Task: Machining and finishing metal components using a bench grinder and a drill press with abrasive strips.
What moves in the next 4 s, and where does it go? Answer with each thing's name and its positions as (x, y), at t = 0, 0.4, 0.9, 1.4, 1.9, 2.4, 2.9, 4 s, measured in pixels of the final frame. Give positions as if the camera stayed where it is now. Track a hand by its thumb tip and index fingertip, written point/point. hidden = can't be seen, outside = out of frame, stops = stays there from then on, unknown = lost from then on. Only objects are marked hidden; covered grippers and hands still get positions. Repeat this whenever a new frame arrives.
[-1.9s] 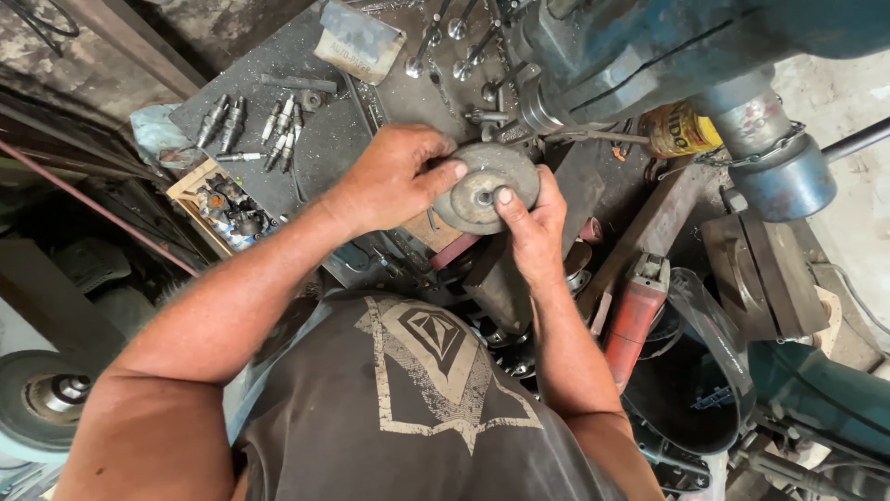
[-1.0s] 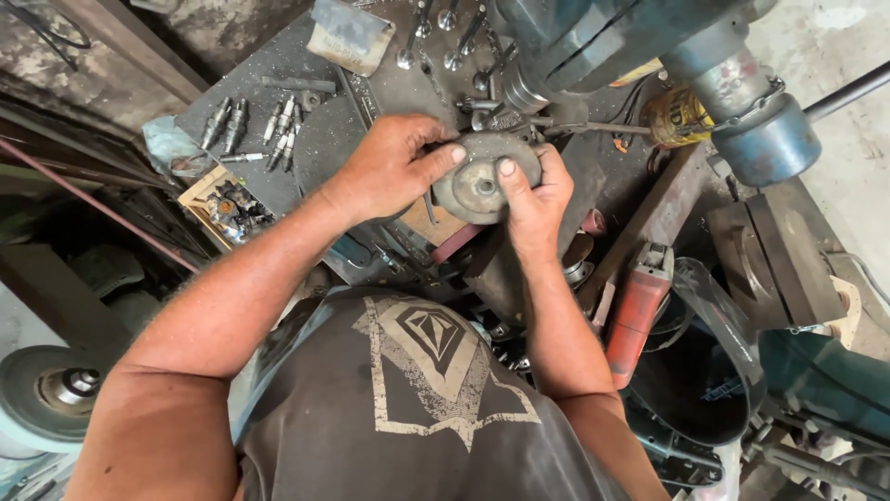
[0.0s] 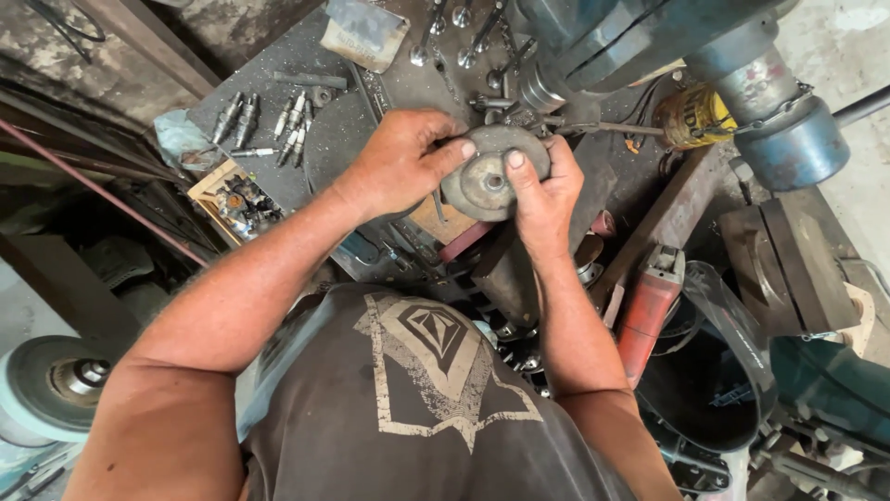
round grey abrasive disc: (495, 173) (488, 188) (476, 182) (479, 180) (478, 178) (476, 181) (489, 178) (488, 172)
left hand: (462, 148)/(465, 144) (460, 171)/(460, 167) (459, 156)/(459, 154) (469, 154)/(447, 179) (472, 152)/(451, 180) (474, 155)/(452, 181) (467, 153)/(464, 159) (462, 148)/(461, 156)
right hand: (507, 150)/(519, 161) (498, 164)/(509, 174) (506, 160)/(501, 166) (508, 151)/(499, 156) (504, 150)/(496, 156) (498, 151)/(489, 160) (515, 155)/(513, 167) (513, 145)/(512, 161)

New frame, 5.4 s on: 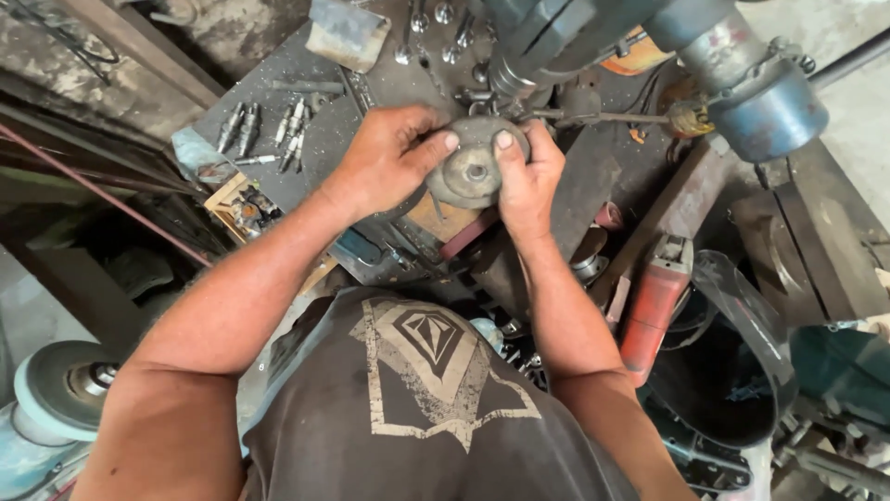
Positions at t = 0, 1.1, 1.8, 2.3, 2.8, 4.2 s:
round grey abrasive disc: (474, 164) (489, 167) (484, 173) (399, 274) (356, 193) (346, 184)
small grey piece of sandpaper: hidden hidden hidden (471, 199) (471, 199) (478, 160)
left hand: (452, 149)/(443, 153) (454, 150)/(449, 160) (451, 163)/(444, 177) (369, 247)/(369, 260) (327, 183)/(317, 177) (470, 131)/(468, 145)
right hand: (499, 140)/(500, 154) (514, 143)/(519, 158) (502, 149)/(509, 160) (440, 248)/(448, 247) (497, 201)/(488, 201) (482, 125)/(489, 148)

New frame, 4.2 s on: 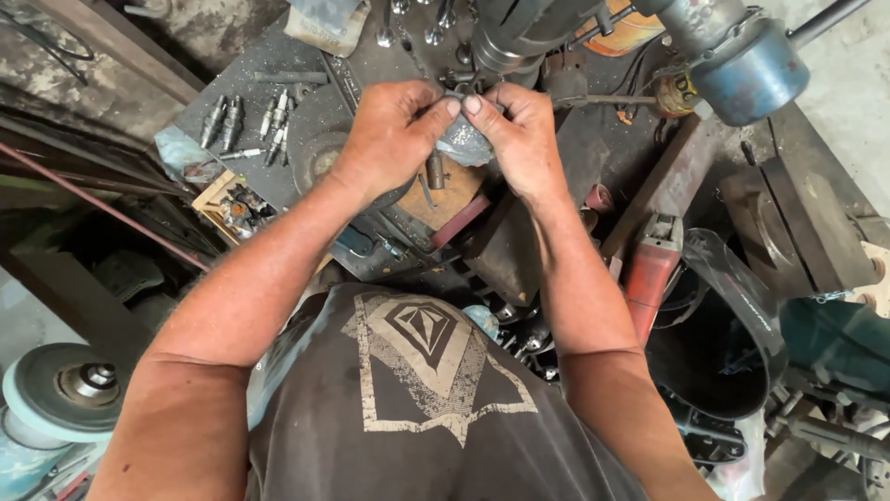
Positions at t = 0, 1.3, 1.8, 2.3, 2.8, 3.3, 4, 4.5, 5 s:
small grey piece of sandpaper: (464, 139) (460, 136) (453, 142) (449, 130) (448, 128) (449, 129) (464, 129) (469, 130) (472, 169)
left hand: (455, 108)/(453, 123) (455, 105)/(442, 133) (442, 117)/(437, 135) (427, 106)/(438, 108) (427, 107)/(436, 108) (431, 105)/(442, 109) (447, 108)/(451, 110) (453, 110)/(448, 128) (439, 162)/(457, 147)
right hand: (466, 102)/(475, 126) (475, 98)/(479, 122) (471, 118)/(469, 127) (480, 117)/(469, 108) (480, 120)/(470, 109) (480, 118)/(472, 108) (481, 110)/(481, 119) (481, 101)/(488, 120) (500, 150)/(486, 149)

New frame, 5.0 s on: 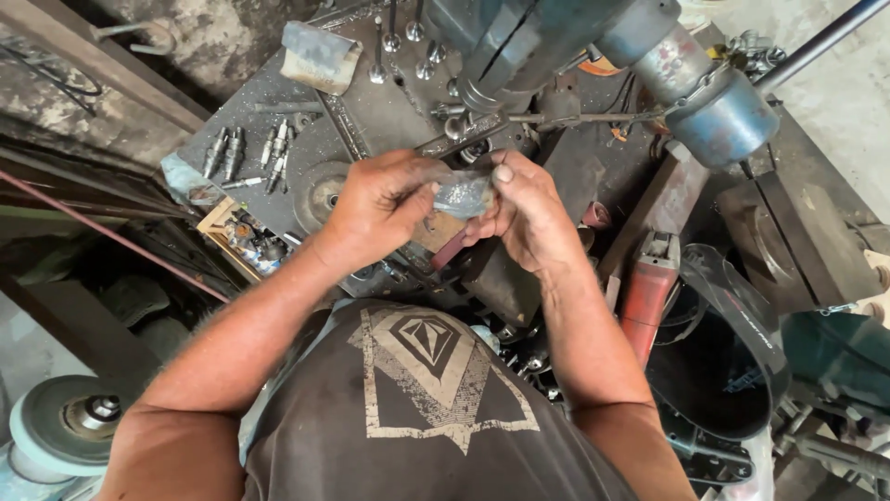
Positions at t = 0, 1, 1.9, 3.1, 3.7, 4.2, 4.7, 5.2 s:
small grey piece of sandpaper: (462, 193) (470, 148) (471, 147) (448, 151) (446, 154) (456, 165) (463, 155) (468, 154)
left hand: (428, 189)/(444, 174) (445, 134)/(445, 154) (454, 139)/(450, 152) (432, 141)/(436, 140) (429, 141)/(433, 143) (444, 175)/(443, 163) (459, 166)/(459, 182) (463, 163)/(463, 183)
right hand: (486, 176)/(474, 175) (474, 130)/(477, 130) (470, 122)/(471, 132) (466, 137)/(461, 142) (462, 140)/(456, 141) (476, 147)/(469, 158) (468, 120)/(467, 122) (475, 123)/(458, 119)

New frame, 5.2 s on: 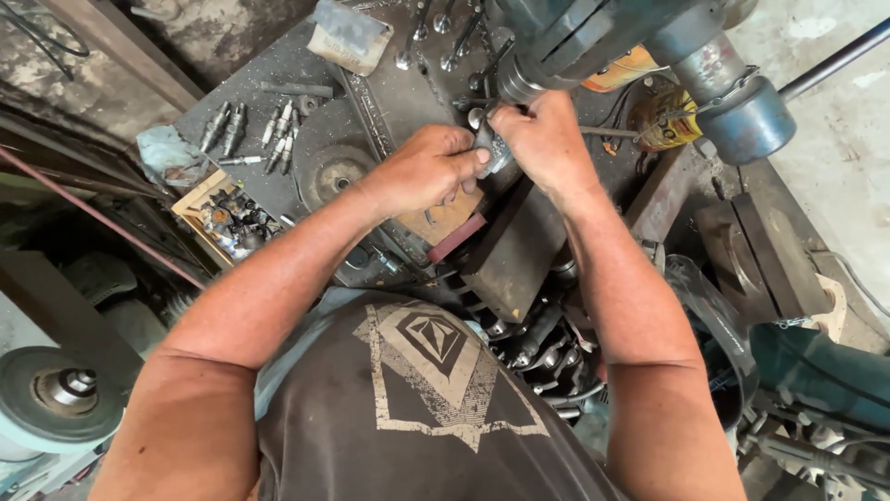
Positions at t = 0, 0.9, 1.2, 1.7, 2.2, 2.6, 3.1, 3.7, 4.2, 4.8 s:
left hand: (487, 155)/(483, 175) (485, 150)/(485, 162) (479, 145)/(477, 161) (477, 143)/(478, 159) (483, 148)/(483, 166) (486, 162)/(475, 183) (463, 173)/(468, 142) (496, 150)/(490, 155) (496, 147)/(494, 157) (494, 151)/(486, 166)
right hand: (501, 119)/(485, 113) (492, 103)/(484, 110) (499, 102)/(497, 111) (499, 103)/(498, 112) (495, 117)/(491, 111) (502, 123)/(503, 138) (495, 131)/(496, 153) (496, 107)/(497, 129) (496, 105)/(492, 115) (497, 110)/(494, 127)

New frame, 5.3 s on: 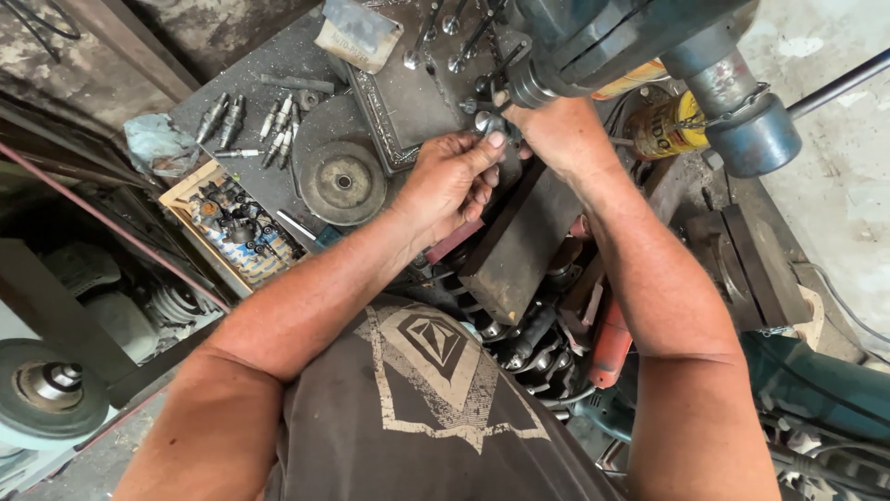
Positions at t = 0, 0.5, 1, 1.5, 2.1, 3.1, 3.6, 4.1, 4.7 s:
small grey piece of sandpaper: (503, 132) (499, 129) (498, 129) (481, 223) (492, 214) stops
steel chuck key: (477, 106) (477, 106) (477, 106) (477, 106) (477, 106) (477, 106) (470, 110) (535, 110) (546, 112)
left hand: (504, 141)/(500, 158) (498, 142)/(491, 159) (496, 139)/(488, 157) (483, 222)/(459, 238) (545, 109)/(518, 85) (540, 94)/(481, 81) (473, 78)/(475, 61) (536, 99)/(502, 83) (476, 121)/(481, 98)
right hand: (500, 106)/(505, 116) (506, 103)/(501, 118) (508, 103)/(500, 116) (489, 191)/(486, 206) (612, 118)/(613, 110) (576, 107)/(565, 93) (482, 133)/(483, 107) (539, 125)/(546, 125) (555, 110)/(547, 135)

